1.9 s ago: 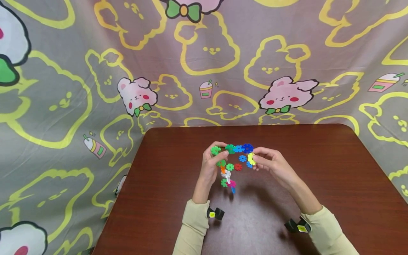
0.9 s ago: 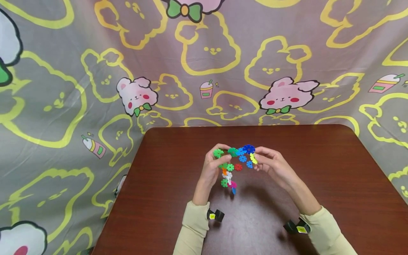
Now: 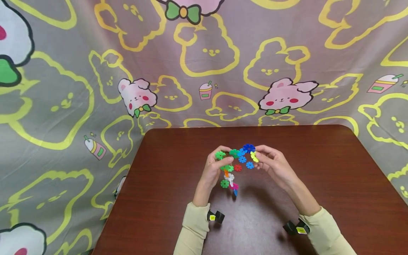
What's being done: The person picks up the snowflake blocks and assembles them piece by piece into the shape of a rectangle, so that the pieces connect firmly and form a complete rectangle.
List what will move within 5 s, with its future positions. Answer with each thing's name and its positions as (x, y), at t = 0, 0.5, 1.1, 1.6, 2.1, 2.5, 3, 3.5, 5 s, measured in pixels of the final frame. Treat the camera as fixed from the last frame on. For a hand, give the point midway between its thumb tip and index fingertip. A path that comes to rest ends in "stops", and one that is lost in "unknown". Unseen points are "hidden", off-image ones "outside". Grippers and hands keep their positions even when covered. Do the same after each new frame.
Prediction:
multicolored snowflake block chain: (226, 169) (230, 168) (234, 173) (234, 177) (236, 174) (238, 175) (237, 173) stops
yellow snowflake block: (254, 157) (255, 157) (251, 158) (252, 155) (249, 155) (247, 151) stops
left hand: (232, 155) (236, 157) (241, 161) (241, 154) (238, 153) (235, 152) stops
right hand: (254, 153) (254, 153) (250, 155) (251, 152) (248, 151) (248, 149) (244, 152) stops

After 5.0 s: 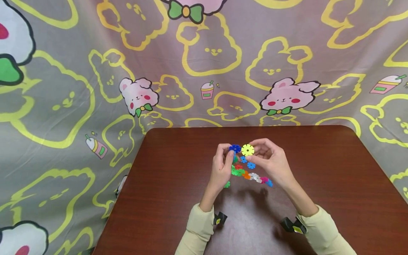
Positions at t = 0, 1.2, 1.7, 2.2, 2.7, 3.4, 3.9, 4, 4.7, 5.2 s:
multicolored snowflake block chain: (237, 171) (237, 171) (236, 171) (236, 171) (235, 171) (230, 169) (230, 166) stops
yellow snowflake block: (248, 150) (248, 149) (247, 152) (247, 152) (244, 151) (230, 143) (230, 144) (231, 144) (225, 144) (219, 143)
left hand: (234, 151) (236, 152) (235, 152) (238, 153) (235, 151) (221, 145) (224, 147) (225, 150) (220, 153) (216, 151)
right hand: (249, 152) (248, 150) (245, 152) (246, 153) (247, 149) (237, 174) (239, 168) (240, 168) (237, 169) (245, 159)

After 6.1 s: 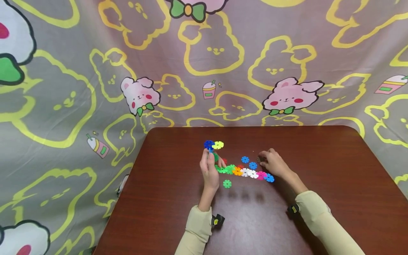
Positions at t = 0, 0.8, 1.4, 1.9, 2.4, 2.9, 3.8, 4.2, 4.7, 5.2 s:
multicolored snowflake block chain: (229, 169) (230, 169) (237, 171) (237, 173) (235, 172) (235, 172) (237, 168) stops
yellow snowflake block: (219, 145) (220, 143) (227, 145) (229, 146) (229, 148) (230, 150) (234, 149) stops
brown snowflake block: hidden (258, 151) (249, 146) (247, 147) (242, 149) (239, 150) (242, 149) stops
left hand: (215, 154) (215, 152) (222, 152) (223, 153) (224, 153) (226, 153) (233, 149) stops
right hand: (260, 160) (257, 153) (247, 148) (246, 149) (243, 150) (240, 153) (242, 150) stops

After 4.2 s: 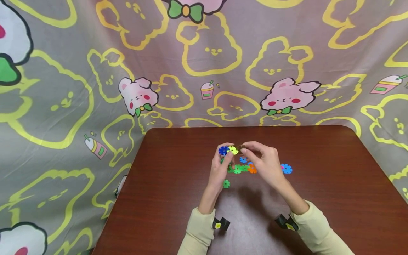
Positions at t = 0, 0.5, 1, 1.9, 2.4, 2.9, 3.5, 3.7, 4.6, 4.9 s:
brown snowflake block: (240, 149) (241, 149) (240, 148) (241, 149) (240, 149) (241, 149) (240, 149) (240, 150) (242, 149) (249, 147)
right hand: (241, 150) (243, 148) (242, 149) (241, 151) (241, 151) (243, 148) (243, 152) (243, 152) (246, 151) (251, 149)

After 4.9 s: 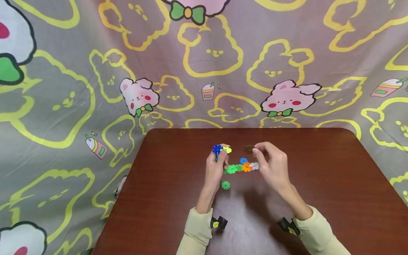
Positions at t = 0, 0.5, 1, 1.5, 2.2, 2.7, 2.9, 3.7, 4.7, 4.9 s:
multicolored snowflake block chain: (232, 169) (237, 172) (239, 172) (240, 171) (237, 171) (237, 172) (233, 170) (240, 172) (228, 169) (226, 169)
yellow snowflake block: (227, 149) (233, 150) (234, 150) (235, 150) (232, 150) (234, 151) (229, 151) (236, 152) (221, 149) (219, 150)
brown snowflake block: (249, 149) (245, 148) (242, 148) (243, 149) (240, 150) (241, 150) (249, 149) (242, 150) (229, 149) (227, 149)
left hand: (230, 149) (233, 149) (235, 148) (237, 148) (233, 149) (234, 150) (230, 149) (235, 150) (222, 149) (219, 149)
right hand: (251, 150) (248, 150) (246, 150) (245, 152) (244, 153) (244, 153) (249, 151) (244, 153) (259, 146) (263, 146)

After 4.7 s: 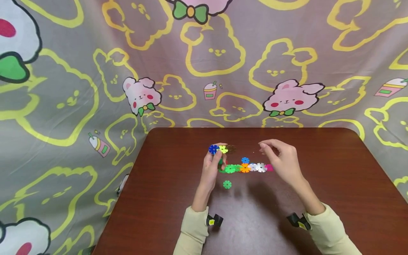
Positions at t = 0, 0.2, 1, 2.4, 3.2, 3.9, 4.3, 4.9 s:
yellow snowflake block: (223, 149) (221, 149) (218, 150) (221, 150) (224, 151) (228, 152) stops
brown snowflake block: (231, 148) (229, 149) (225, 150) (229, 150) (232, 150) (236, 152) (236, 152) (239, 155)
light blue snowflake block: hidden hidden hidden (275, 149) (271, 146) (256, 151) (251, 151) (251, 150)
left hand: (224, 148) (221, 148) (218, 150) (221, 150) (226, 151) (229, 152) (230, 152) (233, 154)
right hand: (261, 145) (265, 145) (258, 163) (275, 147) (273, 143) (260, 149) (255, 150) (254, 148)

